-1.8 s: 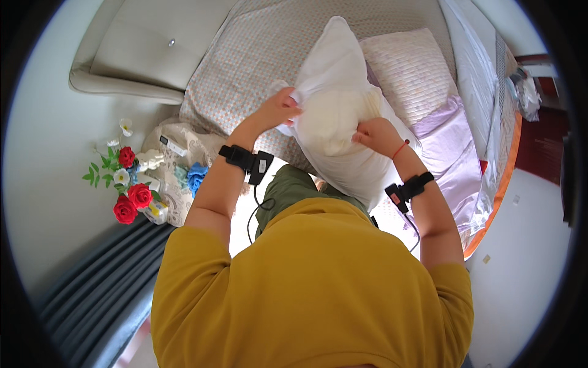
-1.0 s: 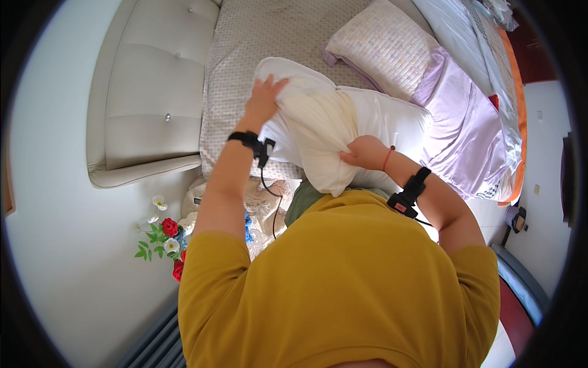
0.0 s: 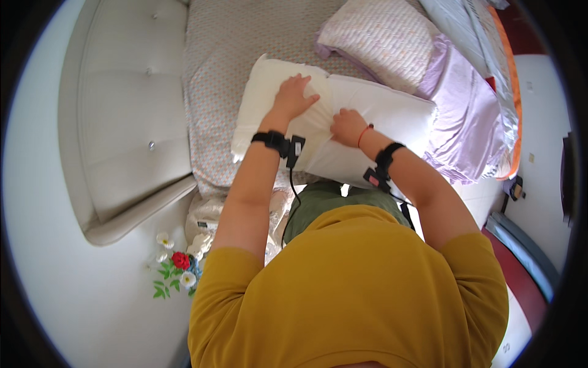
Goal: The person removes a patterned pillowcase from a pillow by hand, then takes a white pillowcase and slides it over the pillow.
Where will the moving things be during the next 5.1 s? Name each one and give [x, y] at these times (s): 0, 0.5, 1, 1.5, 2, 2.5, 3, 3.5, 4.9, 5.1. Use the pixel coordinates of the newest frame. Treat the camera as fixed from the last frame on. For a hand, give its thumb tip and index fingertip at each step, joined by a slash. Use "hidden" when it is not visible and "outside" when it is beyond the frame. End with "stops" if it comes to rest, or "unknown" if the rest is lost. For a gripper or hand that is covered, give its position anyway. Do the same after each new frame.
cream satin pillow: [308, 118] [312, 142] [321, 118] [315, 96] [320, 62] [317, 108] [310, 110] [318, 115] [386, 78] [454, 84]
white satin pillowcase: [381, 120] [383, 144] [386, 141] [389, 125] [397, 120] [381, 137] [381, 140] [370, 168] [425, 139] [418, 147]
left hand: [316, 99]/[307, 78] [316, 108]/[302, 118] [305, 82]/[286, 90] [287, 115]/[291, 121] [283, 52]/[292, 56] [361, 87]/[354, 72] [358, 110]/[341, 113] [346, 101]/[321, 108] [369, 84]/[377, 75] [461, 95]/[467, 92]
right hand: [337, 139]/[341, 134] [345, 99]/[350, 87] [409, 113]/[414, 109] [344, 151]/[340, 139] [370, 157]/[374, 158] [388, 133]/[399, 132] [374, 115]/[392, 104] [426, 132]/[426, 131] [494, 142]/[488, 137] [501, 150]/[497, 146]

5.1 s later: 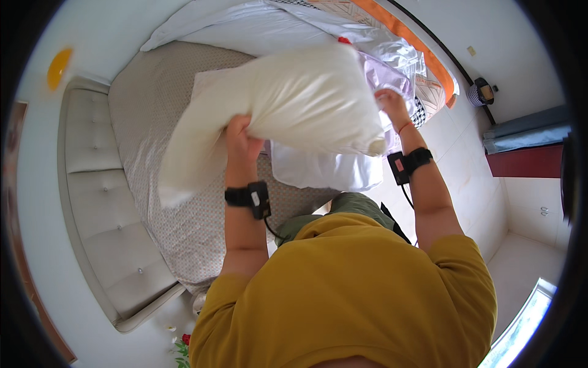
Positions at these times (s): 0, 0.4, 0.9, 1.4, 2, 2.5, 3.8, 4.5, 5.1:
cream satin pillow: [271, 106] [346, 67] [339, 63] stops
white satin pillowcase: [329, 166] [326, 155] [326, 155] [332, 155] [305, 130] [286, 110] stops
lilac floral-patterned pillowcase: [213, 83] [213, 83] [213, 83] [196, 93] [192, 189] [164, 196] [140, 203] [195, 261] [158, 281]
left hand: [240, 128]/[248, 116] [327, 85]/[323, 86] [253, 143]/[254, 151] [256, 125]/[263, 125] [175, 198]/[179, 196] [219, 178]/[210, 172] [198, 189]/[204, 193] [224, 246]/[228, 249] [224, 234]/[222, 236]
right hand: [385, 95]/[378, 96] [367, 148]/[358, 150] [335, 128]/[329, 105] [344, 137]/[331, 112] [322, 100]/[317, 91] [264, 156]/[258, 144] [260, 158]/[252, 141] [264, 211]/[258, 201] [220, 230]/[219, 229]

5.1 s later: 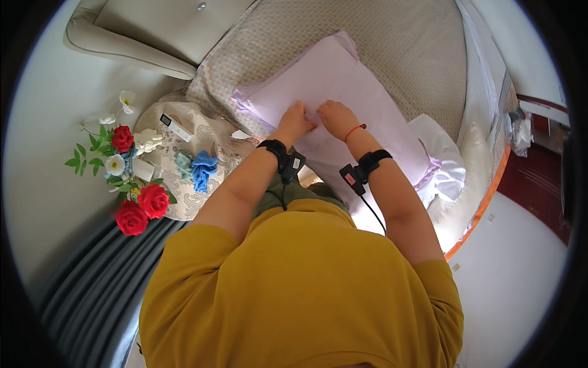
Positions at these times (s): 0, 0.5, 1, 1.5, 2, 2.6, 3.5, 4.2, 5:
lilac floral-patterned pillowcase: [340, 115] [352, 115] [336, 112] [352, 114] [391, 118] [382, 111] [388, 135] [397, 148] [382, 143]
white piped pillow: hidden [326, 125] [338, 109] [354, 108] [362, 141] [373, 140] [352, 123] [356, 141] [327, 107]
left hand: [316, 121]/[307, 115] [294, 109]/[292, 99] [294, 109]/[293, 102] [306, 122]/[306, 100] [338, 126]/[361, 105] [347, 132]/[350, 106] [332, 61]/[353, 54] [360, 85]/[367, 72] [314, 117]/[324, 93]
right hand: [324, 117]/[322, 114] [338, 148]/[340, 150] [294, 117]/[294, 108] [306, 117]/[307, 110] [377, 152]/[383, 147] [400, 119]/[402, 123] [357, 147]/[359, 147] [377, 134]/[380, 139] [349, 107]/[353, 109]

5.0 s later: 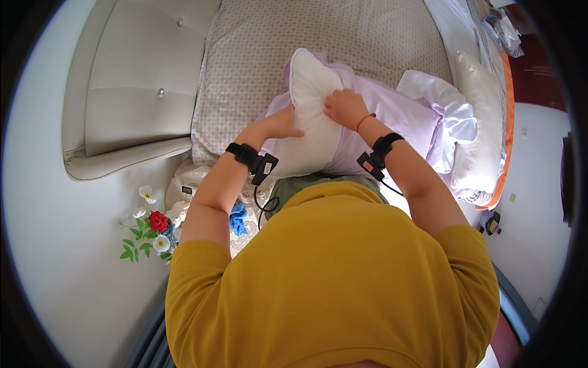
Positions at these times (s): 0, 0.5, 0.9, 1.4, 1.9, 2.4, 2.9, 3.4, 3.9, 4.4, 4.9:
lilac floral-patterned pillowcase: [377, 124] [371, 124] [379, 130] [382, 135] [378, 124] [390, 107] [396, 113] [397, 127] [393, 128] [398, 136] [394, 154]
white piped pillow: [311, 118] [299, 117] [300, 141] [314, 111] [307, 96] [330, 56] [340, 59] [331, 84] [320, 108] [313, 120] [313, 118]
left hand: [302, 135]/[302, 108] [318, 92]/[301, 82] [320, 117]/[310, 116] [298, 87]/[288, 83] [282, 134]/[280, 139] [320, 55]/[322, 70] [323, 39]/[320, 50] [300, 59]/[295, 65] [355, 90]/[344, 80] [355, 119]/[336, 114] [345, 114]/[325, 111]
right hand: [328, 109]/[334, 108] [353, 131]/[360, 132] [319, 97]/[325, 87] [382, 93]/[388, 86] [340, 127]/[336, 122] [337, 99]/[339, 97] [357, 110]/[358, 108] [358, 120]/[360, 120] [350, 152]/[352, 153] [354, 100]/[363, 90] [411, 115]/[411, 112]

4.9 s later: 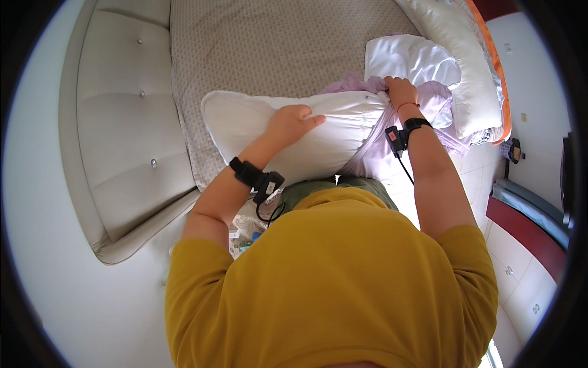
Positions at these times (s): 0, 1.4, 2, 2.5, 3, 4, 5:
lilac floral-patterned pillowcase: [390, 129] [386, 117] [391, 115] [391, 115] [394, 111] [398, 129] [405, 144]
white piped pillow: [294, 133] [307, 101] [334, 126] [319, 133] [317, 145] [305, 91] [381, 54]
left hand: [321, 119]/[301, 123] [297, 94]/[297, 107] [336, 99]/[332, 98] [358, 94]/[339, 92] [372, 120]/[361, 114] [342, 110]/[342, 124] [400, 130]/[399, 118]
right hand: [390, 86]/[389, 83] [379, 144]/[379, 143] [390, 131]/[387, 111] [393, 142]/[395, 122] [365, 108]/[372, 88] [433, 106]/[434, 103] [425, 131]/[419, 123]

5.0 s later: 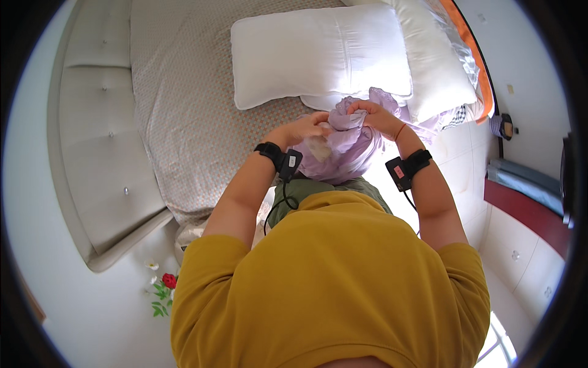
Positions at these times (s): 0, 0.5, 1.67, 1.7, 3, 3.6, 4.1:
lilac floral-patterned pillowcase: [345, 143] [325, 126] [195, 127] [197, 126] [198, 136] stops
left hand: [331, 130]/[335, 116] [315, 134]/[310, 115] [194, 165]/[182, 163] [198, 161]/[184, 158] [262, 127]/[257, 112] [306, 89]/[301, 96] [286, 83]/[298, 92]
right hand: [360, 124]/[350, 117] [325, 99]/[313, 98] [244, 143]/[244, 129] [247, 145]/[248, 131] [304, 123]/[305, 112] [377, 84]/[394, 74] [376, 67]/[382, 73]

